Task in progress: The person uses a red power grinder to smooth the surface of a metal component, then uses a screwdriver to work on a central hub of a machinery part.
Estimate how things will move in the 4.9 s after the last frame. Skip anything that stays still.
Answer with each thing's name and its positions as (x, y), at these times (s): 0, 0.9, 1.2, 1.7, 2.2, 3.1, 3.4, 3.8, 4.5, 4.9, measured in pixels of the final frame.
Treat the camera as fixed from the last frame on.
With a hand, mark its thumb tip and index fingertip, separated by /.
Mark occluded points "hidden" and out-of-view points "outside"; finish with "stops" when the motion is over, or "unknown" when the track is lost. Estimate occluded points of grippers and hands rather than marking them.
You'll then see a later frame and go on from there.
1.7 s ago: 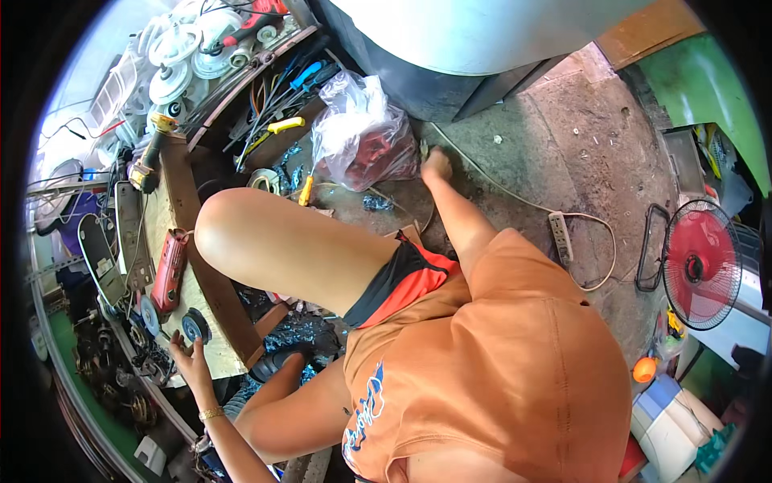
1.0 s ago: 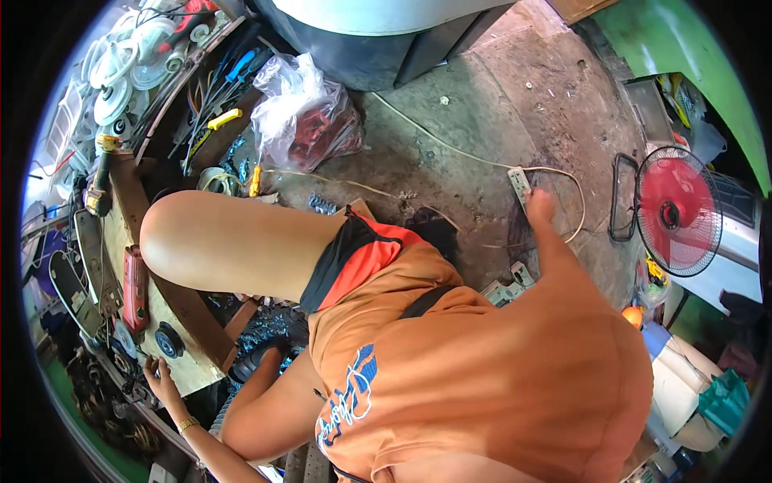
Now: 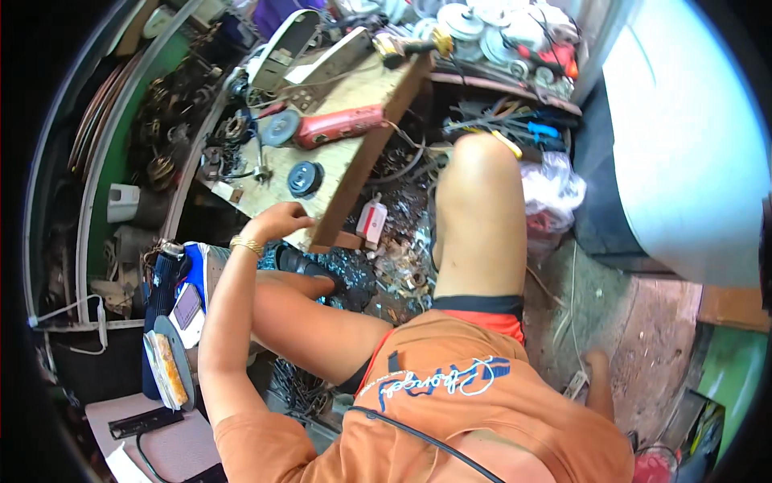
red angle grinder: (332, 127) (335, 102) (336, 83) (364, 81) (396, 76) (402, 97) (406, 96) (390, 114) (366, 152) (366, 155)
round black metal hub part: (304, 179) (304, 179) (304, 179) (304, 179) (304, 179) (304, 179) (298, 183) (299, 165) (307, 163) (310, 159)
left hand: (312, 226)/(302, 224) (351, 155)/(326, 155) (358, 124)/(329, 110) (381, 134)/(344, 121) (406, 137)/(358, 105) (409, 169)/(395, 174) (310, 179)/(275, 186) (315, 173)/(282, 163) (300, 172)/(297, 157) (280, 170)/(292, 154)
right hand: (581, 351)/(588, 353) (308, 102)/(320, 91) (316, 81)/(317, 84) (331, 97)/(344, 91) (368, 78)/(372, 70) (375, 91)/(383, 86) (377, 93)/(386, 89) (359, 121)/(369, 110) (340, 161)/(346, 142) (339, 165)/(347, 146)

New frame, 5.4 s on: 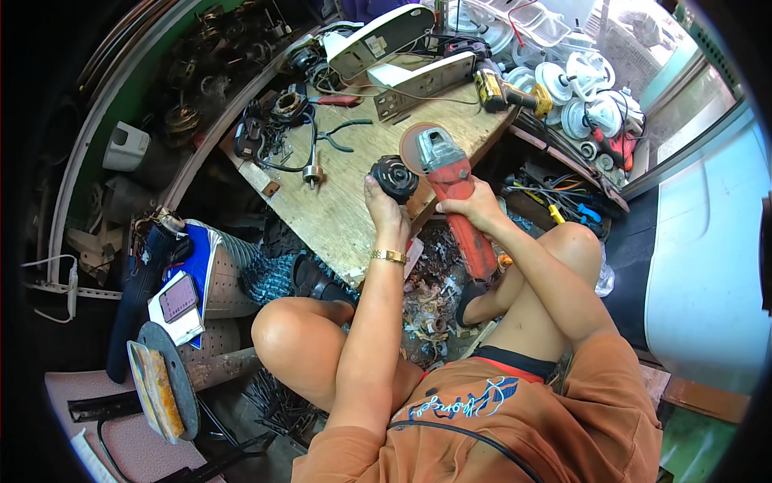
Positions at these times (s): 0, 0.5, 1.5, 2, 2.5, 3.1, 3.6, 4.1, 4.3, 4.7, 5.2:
left hand: (364, 177)/(377, 167) (363, 178)/(379, 166) (368, 180)/(385, 168) (367, 180)/(385, 168) (364, 180)/(382, 169) (377, 183)/(389, 170) (365, 176)/(386, 164) stops

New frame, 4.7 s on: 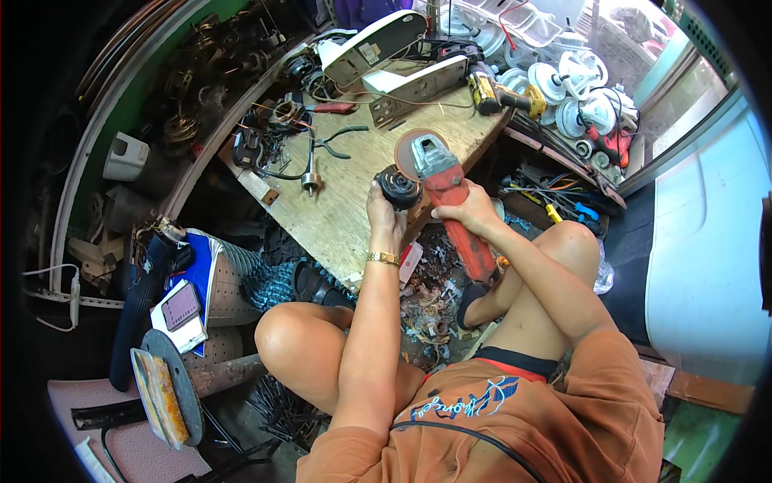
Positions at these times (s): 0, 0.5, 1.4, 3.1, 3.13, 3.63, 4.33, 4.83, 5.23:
left hand: (369, 182)/(389, 170) (367, 183)/(384, 168) (367, 182)/(382, 167) (387, 188)/(378, 163) (386, 188)/(378, 164) (391, 191)/(383, 168) (364, 182)/(375, 168) stops

